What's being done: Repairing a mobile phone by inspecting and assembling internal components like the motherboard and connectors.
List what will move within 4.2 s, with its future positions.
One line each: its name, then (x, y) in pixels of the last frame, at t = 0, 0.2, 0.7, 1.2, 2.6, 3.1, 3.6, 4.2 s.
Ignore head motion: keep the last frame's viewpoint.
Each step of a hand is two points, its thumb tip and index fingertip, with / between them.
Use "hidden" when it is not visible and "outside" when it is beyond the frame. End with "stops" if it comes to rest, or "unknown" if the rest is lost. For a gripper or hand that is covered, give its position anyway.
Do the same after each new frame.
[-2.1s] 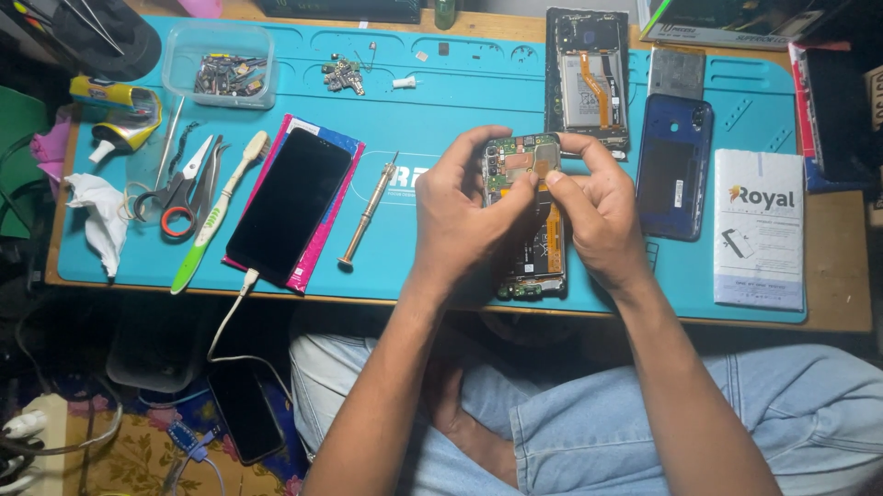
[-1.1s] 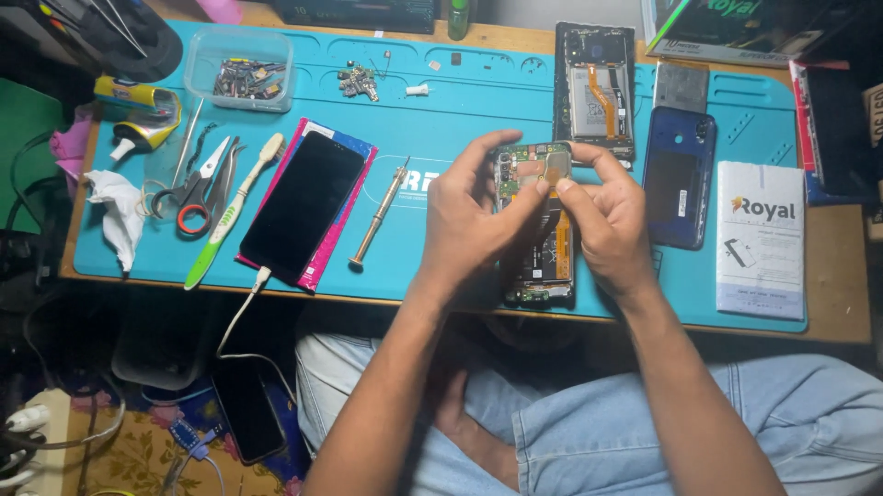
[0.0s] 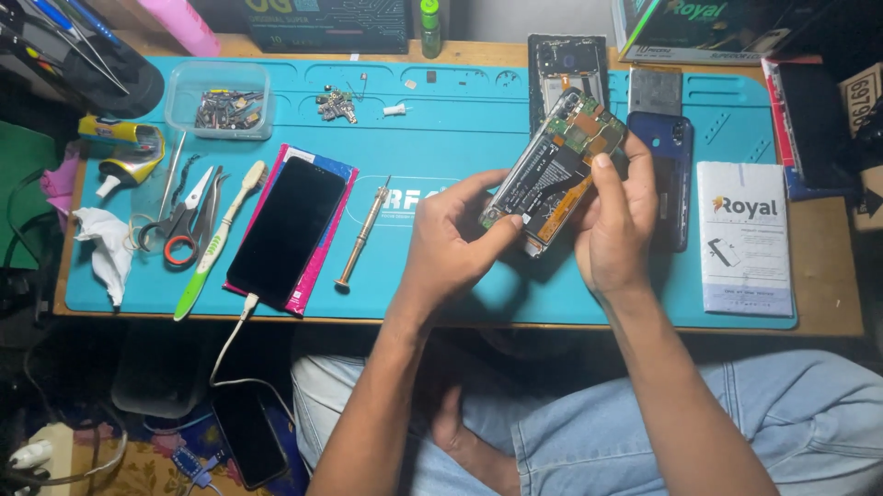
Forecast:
opened phone with green motherboard and black battery: (557, 174) (555, 173) (529, 225) (525, 226) (524, 227) (527, 233) (532, 238) (525, 248)
left hand: (520, 215)/(524, 173) (523, 221)/(528, 183) (501, 192)/(497, 174) (520, 196)/(515, 193) (497, 177)/(501, 164) (512, 173)/(516, 167) (507, 183)/(507, 180) (505, 194)/(497, 179)
right hand: (602, 155)/(610, 123) (601, 155)/(610, 123) (556, 190)/(551, 151) (549, 193)/(541, 155) (549, 186)/(533, 156) (550, 190)/(535, 165) (545, 181)/(523, 156) (535, 198)/(516, 176)

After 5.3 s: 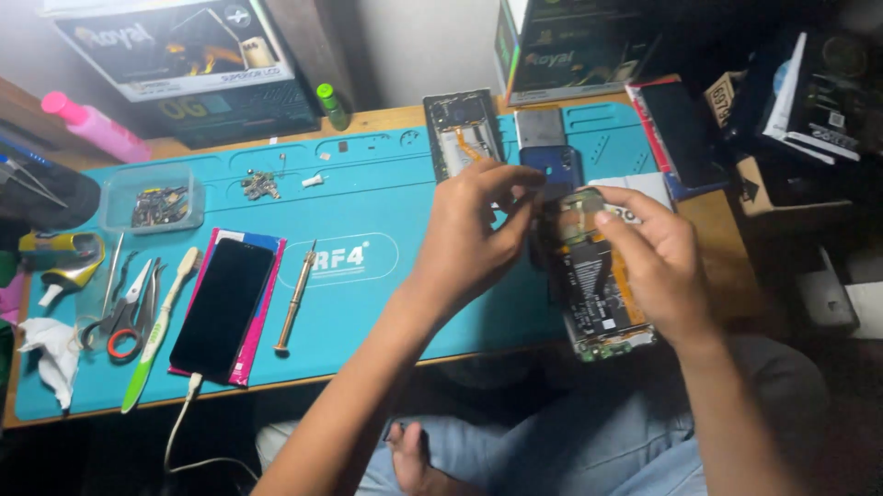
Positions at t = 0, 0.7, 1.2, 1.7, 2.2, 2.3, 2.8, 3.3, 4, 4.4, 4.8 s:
opened phone with green motherboard and black battery: (593, 278) (768, 263) (526, 277) (392, 289) (398, 283) (401, 286) (420, 282) (416, 282) (408, 250) stops
white Royal packet: (637, 200) (681, 236) (432, 282) (393, 305) stops
crumpled white tissue: (52, 354) (52, 354) (52, 354) (52, 354) (52, 354) (52, 354) (52, 354) (52, 354) (52, 354) (52, 354) (13, 350)
tiny black camera module: hidden hidden hidden hidden hidden hidden hidden hidden (334, 264) (319, 275) (296, 295)
left hand: (529, 203)/(544, 181) (646, 214)/(647, 174) (402, 261)/(383, 223) (343, 271)/(343, 251) (374, 241)/(368, 230) (377, 240)/(373, 234) (385, 245)/(382, 231) (382, 234)/(372, 222) (327, 261)/(337, 255) (141, 330)/(152, 322) outside
right hand: (604, 213)/(588, 189) (815, 213)/(803, 195) (534, 216)/(524, 186) (398, 234)/(399, 218) (403, 258)/(406, 232) (414, 259)/(409, 234) (452, 249)/(441, 227) (451, 248)/(441, 225) (337, 261)/(340, 244) (322, 273)/(323, 269) (303, 297)/(302, 296)

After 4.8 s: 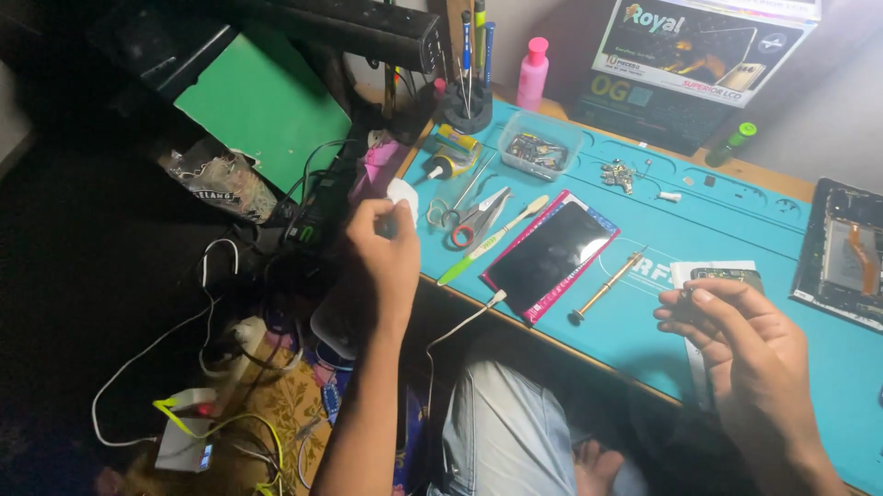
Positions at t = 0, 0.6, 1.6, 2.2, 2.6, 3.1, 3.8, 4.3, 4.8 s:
crumpled white tissue: (402, 198) (706, 326) (880, 379) (861, 383) hidden hidden (828, 389) (838, 388) hidden
tiny black camera module: (688, 289) (751, 343) outside outside outside outside outside outside outside
left hand: (398, 204)/(400, 218) (743, 317)/(727, 311) outside outside outside outside outside outside outside
right hand: (700, 295)/(691, 294) (767, 348)/(751, 345) outside outside outside outside outside outside outside

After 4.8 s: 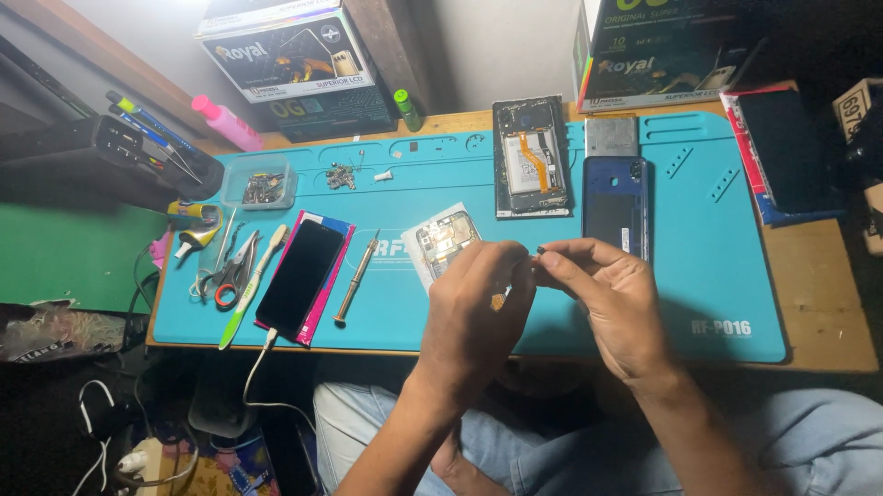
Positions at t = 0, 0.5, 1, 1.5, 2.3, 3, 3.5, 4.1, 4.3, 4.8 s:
crumpled white tissue: hidden hidden hidden (505, 271) (507, 272) (487, 276) (490, 288) (491, 274) hidden hidden
tiny black camera module: (535, 256) (534, 257) (534, 255) (530, 261) (536, 261) (529, 269) (538, 258) (535, 262) (533, 260) (515, 263)
left hand: (524, 260)/(524, 264) (527, 258)/(524, 268) (525, 259)/(521, 272) (526, 261)/(521, 260) (530, 260)/(529, 265) (515, 259)/(517, 263) (531, 262)/(532, 256) (530, 261)/(533, 251) (534, 261)/(526, 246) (511, 266)/(510, 257)
right hand: (541, 256)/(539, 246) (541, 255)/(537, 249) (536, 264)/(530, 253) (543, 268)/(536, 264) (546, 268)/(542, 264) (536, 273)/(534, 269) (538, 264)/(533, 258) (536, 267)/(530, 262) (537, 264)/(531, 259) (520, 267)/(516, 264)

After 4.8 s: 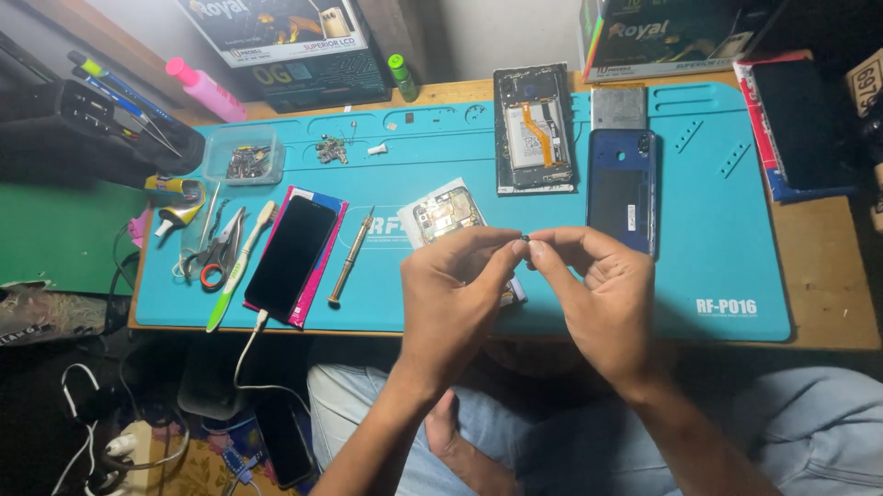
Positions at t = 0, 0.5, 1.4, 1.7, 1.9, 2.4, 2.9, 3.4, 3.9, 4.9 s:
opened phone with green motherboard and black battery: (451, 219) (451, 219) (451, 219) (451, 219) (451, 219) (451, 219) (429, 262) (447, 263) (442, 246) (422, 274)
crumpled white tissue: hidden hidden (210, 262) (186, 242) (169, 258) stops
tiny black camera module: (526, 238) (421, 269) (371, 271) (368, 267) (369, 276) (360, 281) (400, 290) (401, 291) (387, 274) (375, 211)
left hand: (523, 241)/(521, 231) (410, 275)/(409, 267) (142, 274)/(143, 256) (133, 252)/(127, 236) (151, 256)/(130, 243) (332, 285)/(344, 280) (396, 288)/(403, 290) (398, 290)/(404, 293) (381, 271)/(382, 269) (371, 216)/(375, 205)
right hand: (531, 243)/(526, 239) (436, 272)/(432, 269) (373, 272)/(377, 278) (368, 267)/(374, 275) (370, 282)/(374, 285) (382, 278)/(383, 292) (446, 273)/(463, 229) (454, 245)/(465, 223) (445, 236)/(460, 195) (424, 262)/(436, 218)

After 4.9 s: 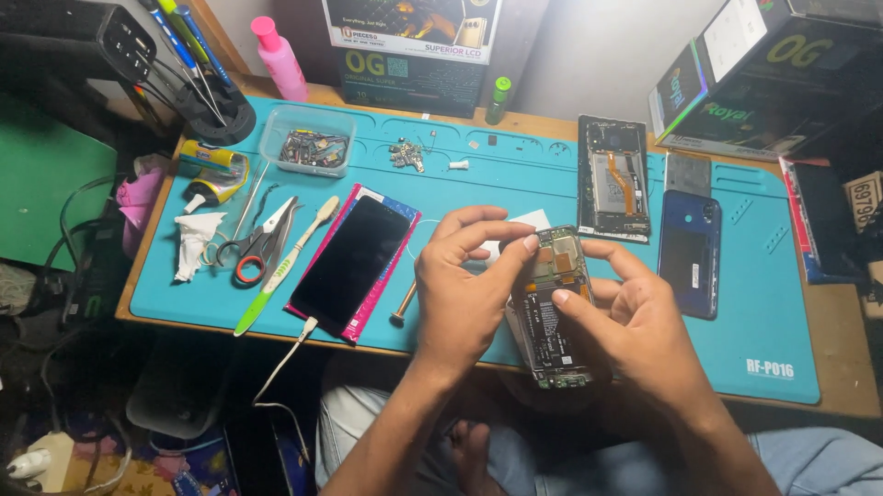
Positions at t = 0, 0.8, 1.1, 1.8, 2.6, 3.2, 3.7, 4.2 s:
opened phone with green motherboard and black battery: (555, 307) (552, 320) (558, 318) (556, 320) (535, 287) (536, 294) (547, 295) (747, 292)
white Royal packet: (521, 296) (521, 296) (521, 296) (521, 296) (521, 296) (520, 297) (528, 295) (716, 284)
left hand: (530, 241)/(532, 230) (530, 246)/(530, 238) (520, 235)/(535, 233) (523, 251)/(537, 249) (473, 288)/(467, 271) (566, 384)/(519, 295) (552, 381)/(514, 290) (584, 351)/(541, 278)
right hand: (559, 295)/(564, 251) (557, 302)/(554, 259) (559, 301)/(560, 259) (558, 307)/(555, 261) (533, 273)/(539, 230) (558, 281)/(567, 245) (566, 286)/(563, 257) (771, 300)/(784, 265)

